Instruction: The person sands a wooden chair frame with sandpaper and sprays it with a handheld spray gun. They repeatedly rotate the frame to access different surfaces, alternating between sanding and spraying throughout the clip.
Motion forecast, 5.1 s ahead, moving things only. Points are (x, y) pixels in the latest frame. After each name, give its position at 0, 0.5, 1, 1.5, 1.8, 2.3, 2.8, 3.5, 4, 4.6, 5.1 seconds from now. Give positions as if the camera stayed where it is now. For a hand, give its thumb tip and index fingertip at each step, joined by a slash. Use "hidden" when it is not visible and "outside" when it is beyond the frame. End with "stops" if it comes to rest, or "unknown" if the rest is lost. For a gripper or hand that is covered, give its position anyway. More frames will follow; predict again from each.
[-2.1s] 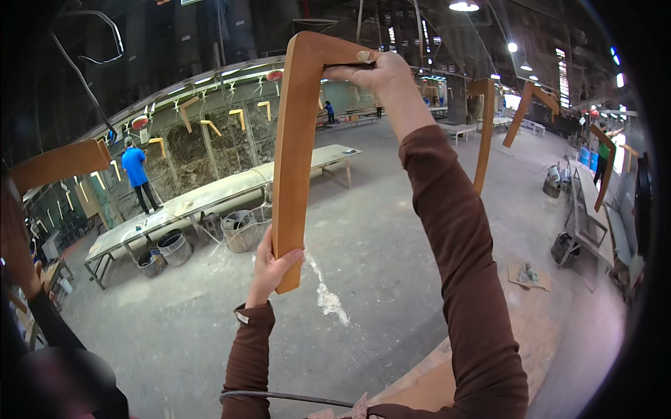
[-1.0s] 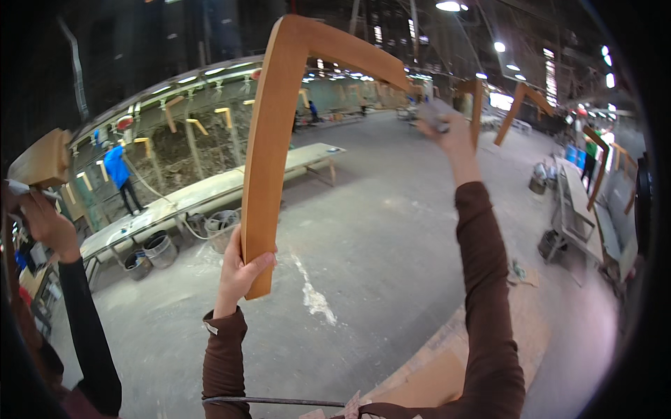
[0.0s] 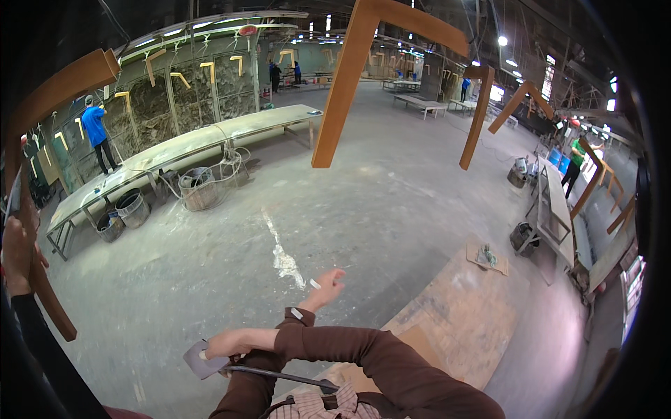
L-shaped wooden chair frame: (350, 63) (350, 63) (350, 63) (350, 63) (350, 63) (371, 69) (371, 72) (414, 97) stops
L-shaped wooden chair frame: (15, 147) (15, 147) (15, 147) (15, 147) (15, 147) (15, 147) (15, 147) (15, 147) (15, 147) (15, 147) (48, 130)
gray sandpaper sheet: (204, 359) (313, 323) (342, 287) (372, 260) (388, 243) (449, 170) (487, 165) (399, 239) (319, 232) (282, 211) (252, 182)
metal spray gun with hose: (273, 375) (238, 319) (187, 313) (308, 262) (408, 231) (458, 162) (489, 162) (415, 245) (297, 282) (273, 270) (263, 198)
left hand: (342, 286)/(342, 273) (217, 335)/(238, 315) (238, 275)/(224, 264) (334, 235)/(315, 214) (378, 215)/(378, 200) (342, 155)/(334, 139) (337, 155)/(330, 138) (309, 176)/(305, 163) (131, 332)/(120, 335) unknown
right hand: (201, 354)/(212, 359) (314, 322)/(308, 321) (326, 299)/(326, 265) (332, 281)/(336, 245) (388, 253)/(387, 230) (449, 183)/(446, 187) (479, 183)/(477, 177) (400, 261)/(395, 249) (323, 254)/(313, 236) (280, 232)/(273, 218) (251, 196)/(244, 174)

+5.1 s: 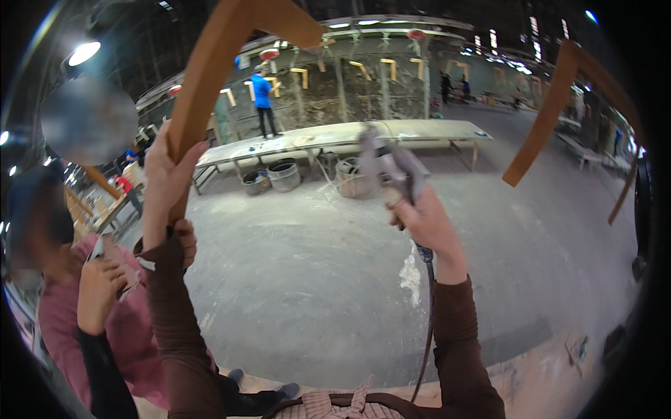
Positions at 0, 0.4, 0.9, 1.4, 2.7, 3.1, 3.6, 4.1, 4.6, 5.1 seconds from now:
L-shaped wooden chair frame: (204, 79) (235, 103) (317, 115) (407, 111) (477, 99) (476, 111) (479, 111) (482, 116) (513, 125) (520, 132)
gray sandpaper sheet: (396, 170) (404, 171) (407, 304) (484, 287) (436, 118) (534, 254) (476, 362) (474, 360) (469, 338) (471, 340)
metal spray gun with hose: (392, 173) (399, 170) (403, 301) (483, 285) (434, 108) (532, 249) (471, 358) (471, 357) (460, 334) (465, 335)
left hand: (202, 143)/(184, 124) (250, 153)/(244, 139) (322, 191)/(325, 180) (370, 235)/(396, 234) (466, 242)/(447, 224) (460, 237)/(450, 223) (445, 227)/(455, 222) (419, 223)/(438, 237) (439, 240)/(459, 255) (436, 249)/(457, 267)
right hand: (392, 182)/(391, 160) (400, 196)/(406, 165) (405, 322)/(414, 301) (470, 306)/(478, 288) (439, 149)/(450, 129) (518, 284)/(529, 261) (463, 374)/(473, 362) (457, 374)/(472, 348) (444, 354)/(462, 321) (446, 353)/(470, 319)

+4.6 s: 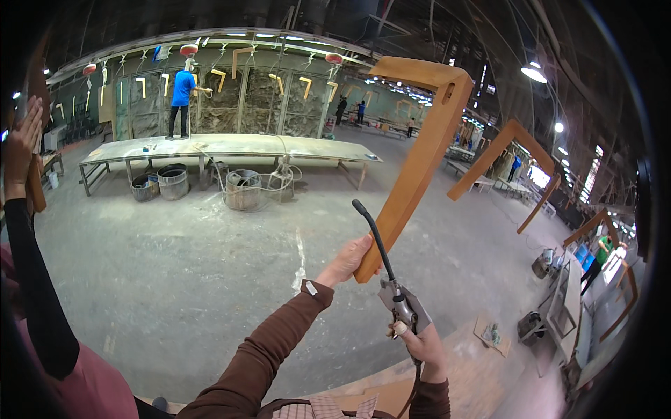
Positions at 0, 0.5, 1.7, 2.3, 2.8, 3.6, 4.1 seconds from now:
L-shaped wooden chair frame: (428, 149) (423, 150) (501, 210) stops
gray sandpaper sheet: (409, 308) (413, 307) outside hidden hidden hidden hidden
metal spray gun with hose: (401, 306) (407, 305) (310, 348) (317, 348) (313, 346) (300, 339) (285, 331)
left hand: (367, 234)/(380, 248) (362, 243)/(378, 258) (300, 306)/(309, 311) (301, 307)/(310, 312) (297, 307)/(306, 312) (295, 306)/(305, 318) (277, 299)/(289, 314)
right hand: (393, 324)/(398, 297) (397, 320)/(405, 293) outside outside outside (311, 351)/(311, 332) (296, 352)/(294, 337)

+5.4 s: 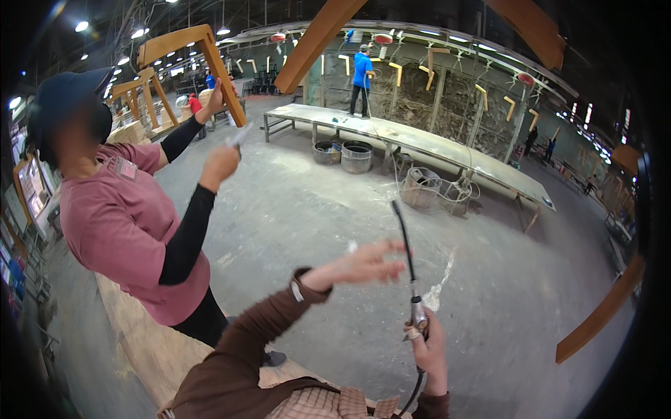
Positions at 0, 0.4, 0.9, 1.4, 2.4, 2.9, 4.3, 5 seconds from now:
L-shaped wooden chair frame: (318, 34) (318, 34) (418, 12) (431, 27) (447, 30) (479, 32) (529, 78) (548, 88)
gray sandpaper sheet: hidden (471, 304) hidden hidden (582, 239) (573, 258) hidden hidden
metal spray gun with hose: (417, 312) (487, 278) (479, 256) (466, 249) (605, 186) (597, 203) (614, 147) (537, 32)
left hand: (401, 257)/(406, 250) (315, 52)/(280, 19) (381, 88)/(383, 82) (387, 110)/(397, 111) (401, 119)/(402, 108) (422, 96)/(446, 108) (527, 167)/(526, 167) (550, 166)/(535, 168)
right hand: (411, 330)/(418, 310) (478, 298)/(487, 276) (474, 280)/(481, 255) (463, 276)/(472, 249) (599, 192)/(597, 191) (590, 217)/(589, 206) (608, 177)/(608, 172) (539, 49)/(549, 52)

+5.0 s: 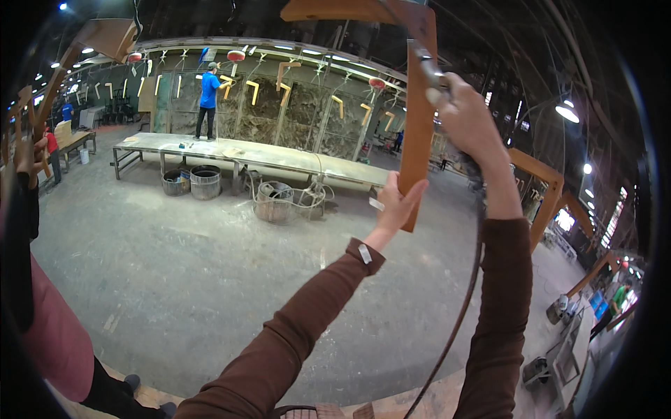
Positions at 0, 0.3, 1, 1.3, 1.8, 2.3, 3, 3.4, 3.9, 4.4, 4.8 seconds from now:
L-shaped wooden chair frame: (419, 110) (397, 85) (420, 111) (431, 113) (452, 60) stops
metal spray gun with hose: (432, 75) (467, 213) (433, 310) (415, 326) (380, 336) (322, 359) (291, 355) (309, 355) (291, 360) (296, 357) (303, 356)
left hand: (424, 181)/(408, 181) (394, 165)/(386, 162) (404, 182)/(399, 171) (419, 189)/(414, 177) (332, 273)/(328, 278) outside outside outside outside (169, 372)/(167, 372) (117, 159)/(107, 147)
right hand: (431, 92)/(437, 91) (464, 237)/(466, 227) (426, 321)/(428, 308) (410, 338)/(411, 327) (373, 347)/(378, 331) (321, 365)/(322, 362) (294, 365)/(294, 359) (313, 366)/(316, 361) (297, 371)/(297, 365) (300, 368)/(303, 363) (306, 368)/(305, 360)

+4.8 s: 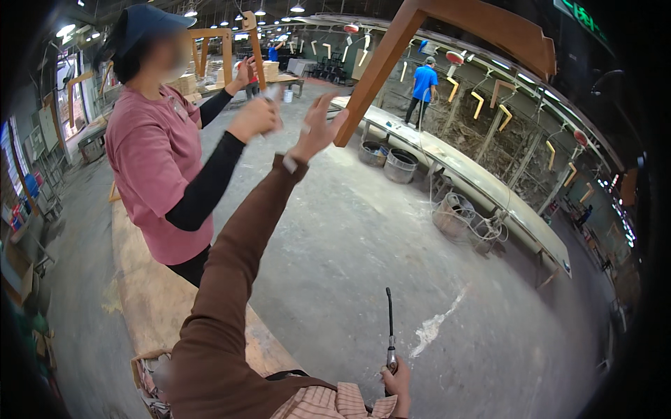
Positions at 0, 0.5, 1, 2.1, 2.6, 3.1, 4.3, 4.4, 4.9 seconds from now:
L-shaped wooden chair frame: (384, 61) (423, 78) (439, 90) (437, 94) (416, 91) (426, 93) (479, 121) (480, 120) (493, 114)
metal spray gun with hose: (391, 358) (408, 359) (408, 311) (512, 194) (549, 221) (550, 193) (481, 331) (495, 306) (544, 159)
left hand: (342, 114)/(335, 101) (388, 153)/(392, 139) (398, 167)/(399, 169) (398, 178)/(394, 174) (382, 177)/(372, 173) (386, 183)/(378, 177) (449, 216)/(456, 214) (446, 215)/(447, 207) (455, 225)/(436, 186)
right hand: (384, 369)/(389, 363) (396, 367)/(402, 365) (396, 319)/(407, 309) (494, 202)/(505, 200) (533, 217)/(534, 220) (533, 193)/(535, 195) (464, 337)/(478, 326) (478, 311)/(493, 301) (527, 165)/(537, 167)

